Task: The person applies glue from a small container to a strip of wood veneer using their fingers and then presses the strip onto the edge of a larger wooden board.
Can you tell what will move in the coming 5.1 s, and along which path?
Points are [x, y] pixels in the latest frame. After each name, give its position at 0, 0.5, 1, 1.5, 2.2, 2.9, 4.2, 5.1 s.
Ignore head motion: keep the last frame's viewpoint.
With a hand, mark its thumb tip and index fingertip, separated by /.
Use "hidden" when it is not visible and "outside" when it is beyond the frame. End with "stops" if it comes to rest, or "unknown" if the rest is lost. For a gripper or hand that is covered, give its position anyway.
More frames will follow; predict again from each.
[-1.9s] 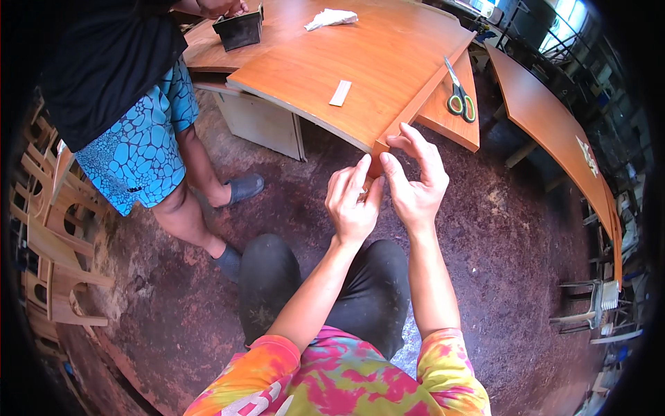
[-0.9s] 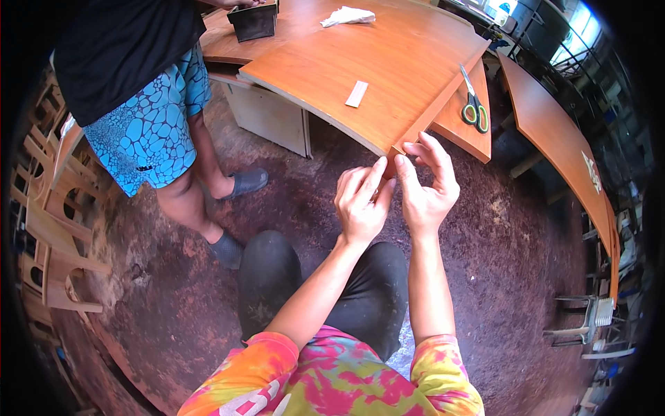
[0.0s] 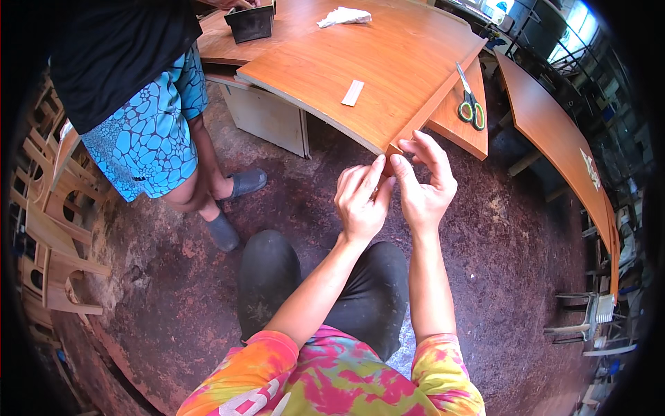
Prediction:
small orange glue cup: [374, 193] [373, 194] [367, 188] [361, 182] [375, 189] [375, 191] [360, 174] [362, 123]
left hand: [389, 177]/[382, 154] [389, 175]/[380, 153] [383, 171]/[379, 151] [375, 167]/[365, 144] [382, 154]/[387, 161] [382, 155]/[386, 162] [373, 148]/[366, 144] [370, 135]/[392, 114]
right hand: [394, 155]/[413, 131] [397, 153]/[412, 133] [394, 150]/[409, 132] [395, 140]/[410, 122] [394, 136]/[410, 117] [394, 136]/[410, 121] [391, 137]/[409, 120] [372, 163]/[404, 142]

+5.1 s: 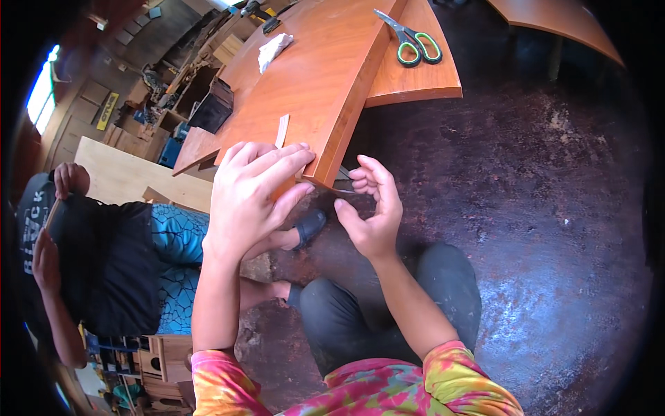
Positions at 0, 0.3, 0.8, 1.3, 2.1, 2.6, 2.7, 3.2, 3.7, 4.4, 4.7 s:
small orange glue cup: [281, 187] [286, 190] [267, 159] [266, 157] [223, 186] [314, 339] [300, 335] [226, 257] [190, 187] hidden hidden
short wood veneer strip: [282, 131] [282, 131] [282, 131] [282, 131] [282, 131] [282, 131] [282, 131] [256, 104] [223, 68] hidden hidden
left hand: [303, 187]/[306, 151] [306, 196]/[302, 157] [305, 202]/[297, 170] [308, 199]/[297, 168] [257, 209]/[232, 144] [286, 298]/[310, 293] [275, 287]/[305, 281] [208, 217]/[240, 205] [205, 121]/[244, 116] unknown
right hand: [342, 200]/[362, 155] [347, 214]/[362, 172] [339, 222]/[365, 182] [352, 216]/[376, 182] [411, 201]/[427, 180] [517, 287]/[520, 274] [523, 310]/[527, 293] [295, 150]/[284, 115] [236, 51]/[253, 50] unknown

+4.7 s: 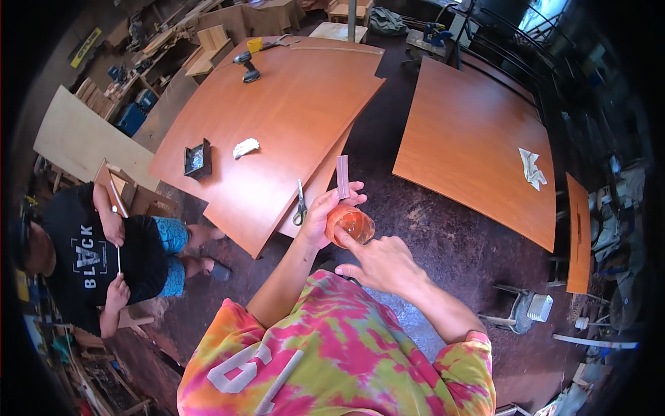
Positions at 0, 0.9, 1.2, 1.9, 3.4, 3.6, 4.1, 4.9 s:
small orange glue cup: [350, 226] [389, 124] [379, 97] [363, 60] [367, 36] [372, 32] [371, 25] [370, 24]
short wood veneer strip: [343, 177] [389, 89] [380, 68] [351, 42] [357, 21] [362, 18] [357, 13] [357, 12]
left hand: [334, 190]/[354, 191] [379, 98]/[393, 105] [369, 76]/[382, 81] [343, 49]/[354, 52] [351, 27]/[358, 31] [356, 23]/[363, 28] [353, 18]/[363, 21] [353, 16]/[363, 21]
right hand: [340, 267]/[339, 225] [409, 76]/[403, 61] [390, 76]/[382, 57] [361, 43]/[349, 39] [371, 21]/[360, 17] [370, 17]/[360, 14] [370, 12]/[358, 9] [365, 10]/[353, 9]

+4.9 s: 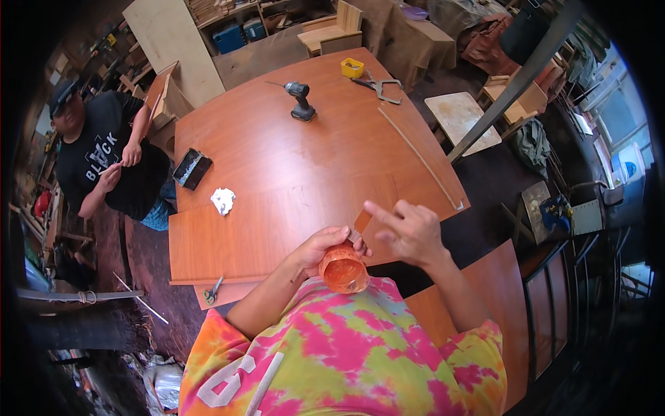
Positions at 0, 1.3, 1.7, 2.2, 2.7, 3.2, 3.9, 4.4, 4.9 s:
small orange glue cup: [343, 269] [344, 257] [344, 258] [334, 270] [332, 271] [334, 277] stops
short wood veneer strip: [362, 222] [346, 212] [351, 218] [359, 240] [358, 230] [359, 237] [358, 241] [358, 237] [357, 243]
left hand: [344, 223]/[355, 244] [347, 231]/[357, 227] [349, 230]/[355, 228] [343, 227]/[356, 248] [340, 228]/[351, 248] [341, 237]/[354, 254] stops
right hand: [374, 232]/[371, 202] [355, 228]/[375, 189] [353, 228]/[367, 186] [373, 231]/[349, 197] [373, 256]/[368, 222] [382, 243]/[382, 214] [371, 268]/[366, 231] [372, 275]/[366, 234] [375, 262]/[371, 224]

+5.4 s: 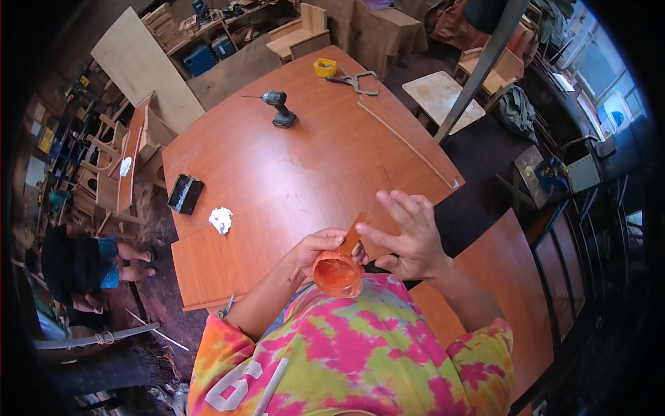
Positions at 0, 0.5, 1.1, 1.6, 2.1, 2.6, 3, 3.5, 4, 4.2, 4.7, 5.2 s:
small orange glue cup: [338, 275] [334, 275] [338, 284] [397, 259] [443, 231] [447, 227] [444, 227] [431, 211] [409, 223] [393, 220] [370, 219] [370, 226]
short wood veneer strip: [354, 233] [353, 233] [364, 251] [422, 233] [445, 207] [449, 206] [445, 207] [442, 204] [428, 201] [410, 193] [380, 186] [374, 184]
left hand: [335, 234]/[354, 249] [336, 235]/[351, 252] [346, 248]/[359, 266] [410, 229]/[413, 247] [444, 210]/[447, 219] [450, 213]/[451, 212] [445, 214]/[447, 212] [434, 203]/[431, 193] [418, 206]/[413, 198] [400, 202]/[395, 194] [368, 198]/[368, 191] [365, 204]/[366, 195]
right hand: [378, 256]/[366, 219] [380, 244]/[374, 208] [387, 256]/[389, 226] [438, 254]/[429, 230] [461, 221]/[464, 207] [459, 215]/[464, 206] [454, 213]/[461, 204] [452, 213]/[458, 199] [438, 206]/[442, 186] [420, 194]/[422, 174] [382, 192]/[386, 166] [369, 193]/[375, 164]

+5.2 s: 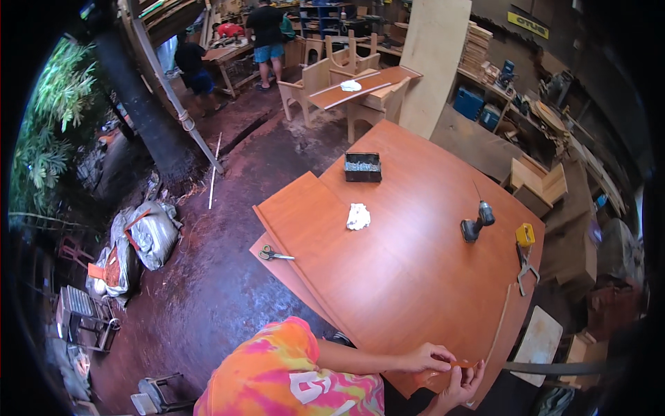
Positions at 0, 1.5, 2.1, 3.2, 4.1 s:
small orange glue cup: [428, 376] [425, 351] [428, 384] outside [432, 410]
short wood veneer strip: [464, 365] hidden hidden outside [421, 403]
left hand: [446, 366]/[452, 360] [440, 343]/[438, 335] [442, 371]/[439, 362] outside [413, 410]/[419, 407]
right hand: [457, 367]/[481, 358] [496, 393]/[511, 385] [522, 392]/[533, 381] outside/[468, 414] [445, 395]/[441, 386]

